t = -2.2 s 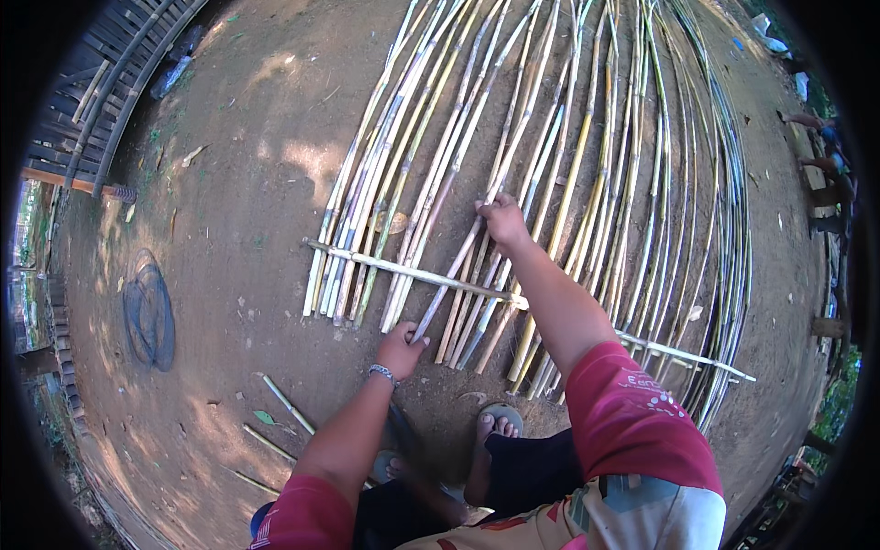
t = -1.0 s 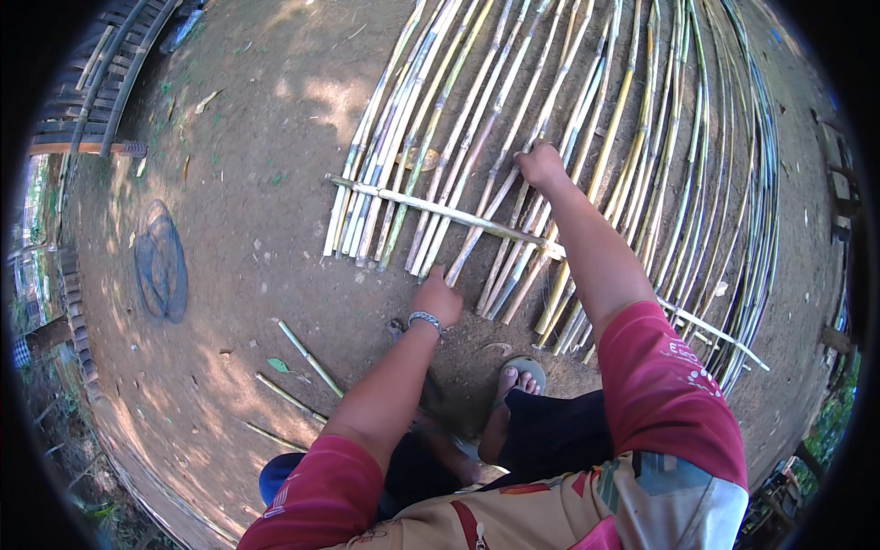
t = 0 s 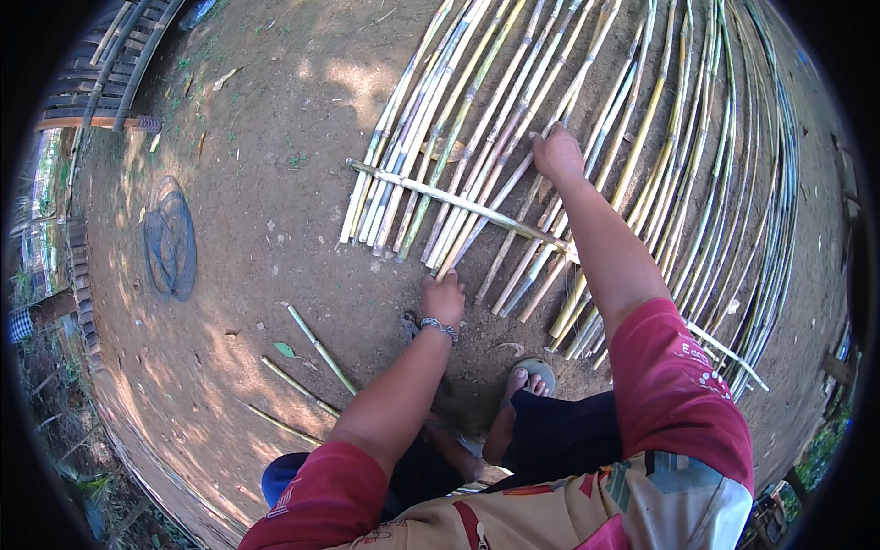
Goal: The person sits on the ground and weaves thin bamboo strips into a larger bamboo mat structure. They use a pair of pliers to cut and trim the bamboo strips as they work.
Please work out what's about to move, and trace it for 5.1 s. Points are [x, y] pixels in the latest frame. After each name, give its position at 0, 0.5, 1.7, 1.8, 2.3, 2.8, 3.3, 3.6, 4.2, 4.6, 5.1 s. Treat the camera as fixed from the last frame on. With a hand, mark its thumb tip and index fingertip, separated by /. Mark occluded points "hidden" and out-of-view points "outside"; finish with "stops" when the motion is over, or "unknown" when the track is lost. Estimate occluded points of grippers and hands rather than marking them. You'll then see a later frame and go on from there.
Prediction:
long pale bamboo pole: [557, 117] [569, 96] [577, 80] [573, 83] [552, 101] [547, 98] [526, 102] [529, 108] stops
left hand: [452, 272]/[448, 274] [451, 270]/[441, 286] [448, 264]/[435, 280] [447, 265]/[433, 281] [452, 263]/[438, 285] [432, 255]/[438, 273] [425, 256]/[436, 276] [423, 259]/[429, 278] [419, 259]/[424, 260] [410, 246]/[410, 250] [396, 242]/[403, 243]
right hand: [536, 135]/[555, 134] [538, 138]/[561, 128] [570, 123]/[570, 126] [547, 121]/[554, 124] [532, 118]/[547, 122] [536, 118]/[553, 104] [521, 116]/[533, 98] [516, 112]/[544, 101] [515, 109]/[538, 97] [514, 108]/[537, 98] [516, 109]/[544, 99]

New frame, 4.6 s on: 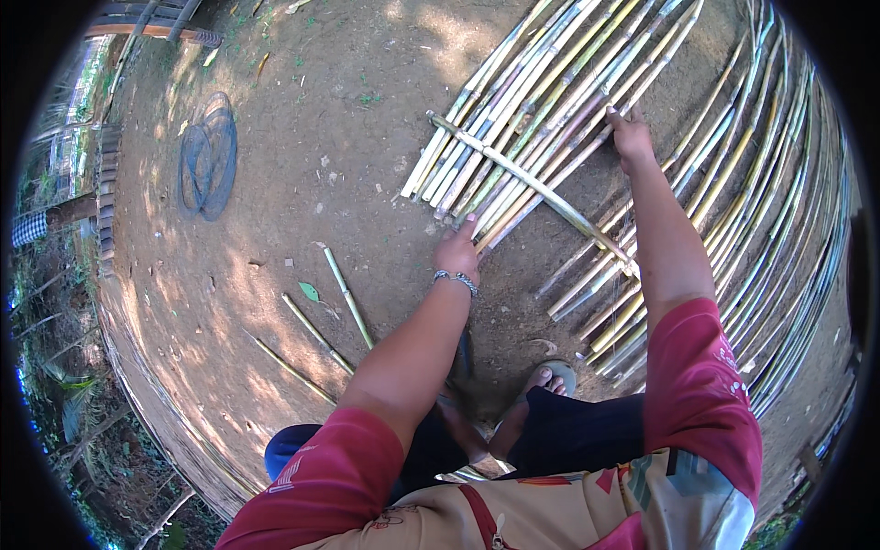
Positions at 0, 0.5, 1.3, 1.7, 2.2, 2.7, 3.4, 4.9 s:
long pale bamboo pole: [617, 117] [619, 117] [617, 117] [617, 115] [620, 106] [611, 87] [605, 83] [618, 109]
left hand: [470, 216]/[467, 220] [457, 209]/[461, 210] [478, 227]/[466, 224] [476, 232]/[462, 227] [518, 244]/[494, 190] [520, 248]/[490, 193] [528, 259]/[491, 195] [499, 255]/[461, 238]
right hand: [607, 108]/[629, 105] [609, 109]/[636, 108] [606, 108]/[633, 105] [605, 108]/[632, 104] [606, 103]/[637, 102] [590, 92]/[628, 86] [589, 87]/[626, 81] [633, 116]/[625, 117]

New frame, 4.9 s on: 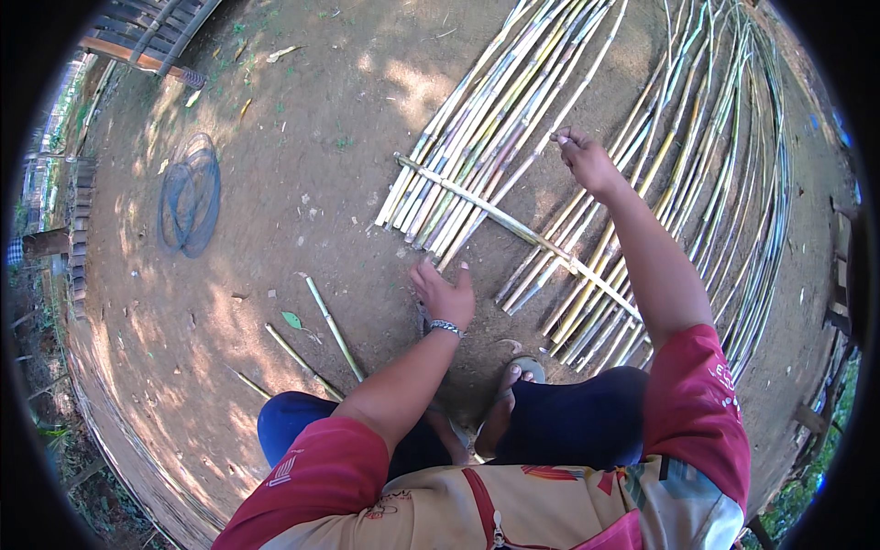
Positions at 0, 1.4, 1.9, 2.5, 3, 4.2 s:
long pale bamboo pole: [547, 136] [552, 143] [557, 138] [562, 116] [578, 216] [578, 216]
short thin tie wire: [555, 133] [569, 250] [566, 244] [468, 111] [503, 129] hidden
left hand: [461, 268]/[428, 257] [453, 262]/[459, 259] [461, 250]/[462, 257] [454, 258]/[446, 266] [556, 212]/[553, 216] [545, 204]/[551, 209]
right hand: [560, 140]/[554, 142] [575, 256]/[572, 262] [574, 254]/[570, 256] [482, 140]/[479, 146] [512, 138]/[507, 140] [567, 378]/[563, 373]

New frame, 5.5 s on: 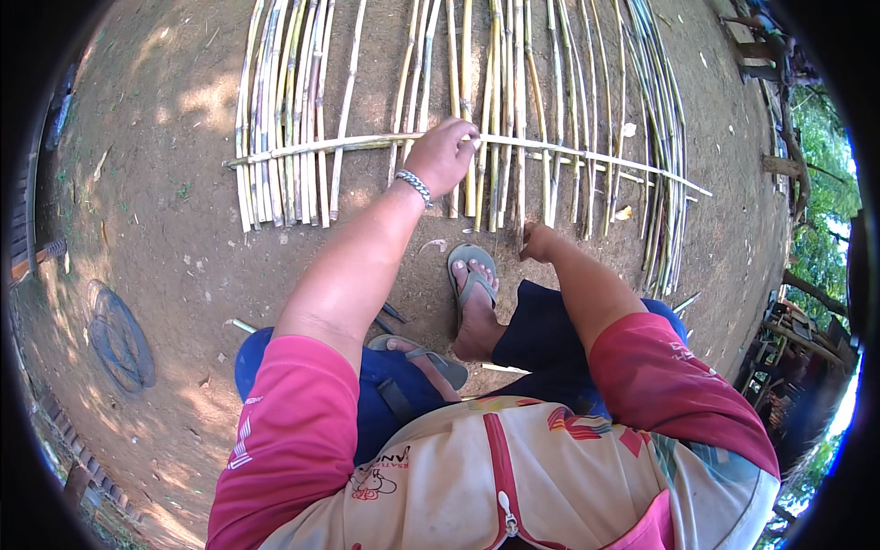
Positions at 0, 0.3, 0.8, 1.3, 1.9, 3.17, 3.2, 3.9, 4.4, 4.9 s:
long pale bamboo pole: [348, 96] [348, 96] [348, 96] [348, 96] [348, 96] outside outside [321, 37] [311, 40] [311, 45]
left hand: [471, 145]/[470, 140] [485, 220]/[484, 218] [479, 231]/[482, 230] [442, 116]/[456, 141] [116, 128]/[139, 119] [339, 226]/[339, 230] [338, 226]/[338, 230] [342, 226]/[339, 229] [334, 214]/[314, 223] [348, 149]/[362, 159]
right hand: [515, 255]/[520, 242] [512, 254]/[518, 243] [515, 244]/[526, 243] [475, 180]/[475, 152] [306, 26]/[287, 18] [351, 78]/[366, 75] [351, 77]/[365, 75] [337, 76]/[345, 64] [335, 89]/[348, 57] [334, 89]/[346, 57]

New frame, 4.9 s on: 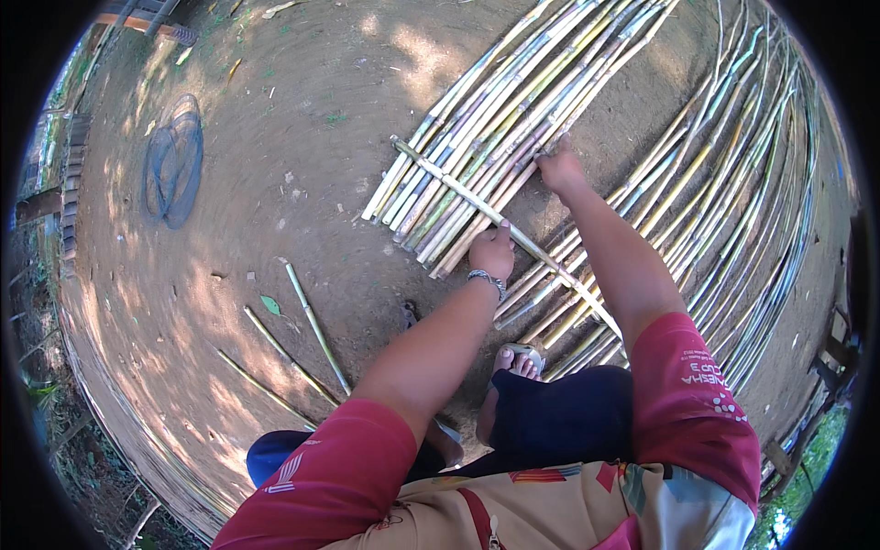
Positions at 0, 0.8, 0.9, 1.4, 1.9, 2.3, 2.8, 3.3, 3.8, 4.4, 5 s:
long pale bamboo pole: [569, 124] [562, 127] [546, 138] stops
short thin tie wire: hidden hidden [559, 167] [551, 216] [524, 217] [527, 218] [521, 220] [519, 220] [514, 220] [510, 222] [517, 228]
left hand: [507, 223]/[509, 236] [515, 224]/[509, 229] [515, 226]/[508, 229] [516, 227]/[503, 228] [517, 226]/[496, 229] stops
right hand: [541, 160]/[571, 138] [554, 154]/[569, 137] [563, 169]/[561, 160] [563, 218]/[552, 216] [537, 215]/[526, 216] [543, 214]/[530, 216] [532, 221]/[527, 220] [527, 219]/[525, 216] [520, 222]/[521, 217] [517, 218]/[517, 216] [519, 222]/[523, 223]

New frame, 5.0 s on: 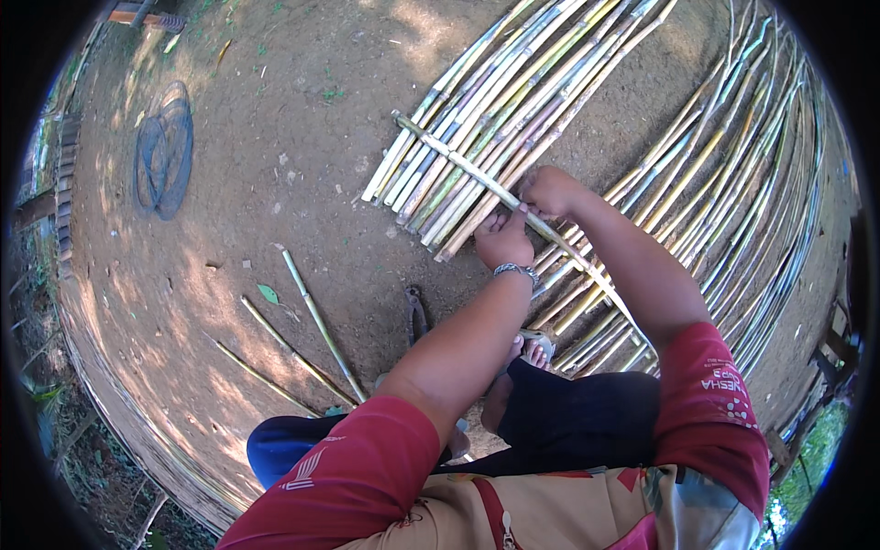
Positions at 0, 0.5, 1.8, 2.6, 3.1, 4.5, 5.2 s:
short thin tie wire: [523, 208] [521, 211] [499, 200] [501, 203] [505, 196] stops
left hand: [519, 205]/[495, 214] [512, 212]/[506, 211] [493, 208]/[490, 209] [500, 196]/[499, 190] [495, 200]/[494, 187] [493, 202]/[492, 198] [481, 187]/[474, 187]
right hand: [524, 201]/[528, 201] [529, 209]/[522, 209] [529, 187]/[532, 189] [500, 223]/[498, 220] [518, 202]/[518, 196] [506, 190]/[515, 194] [509, 192]/[516, 197]

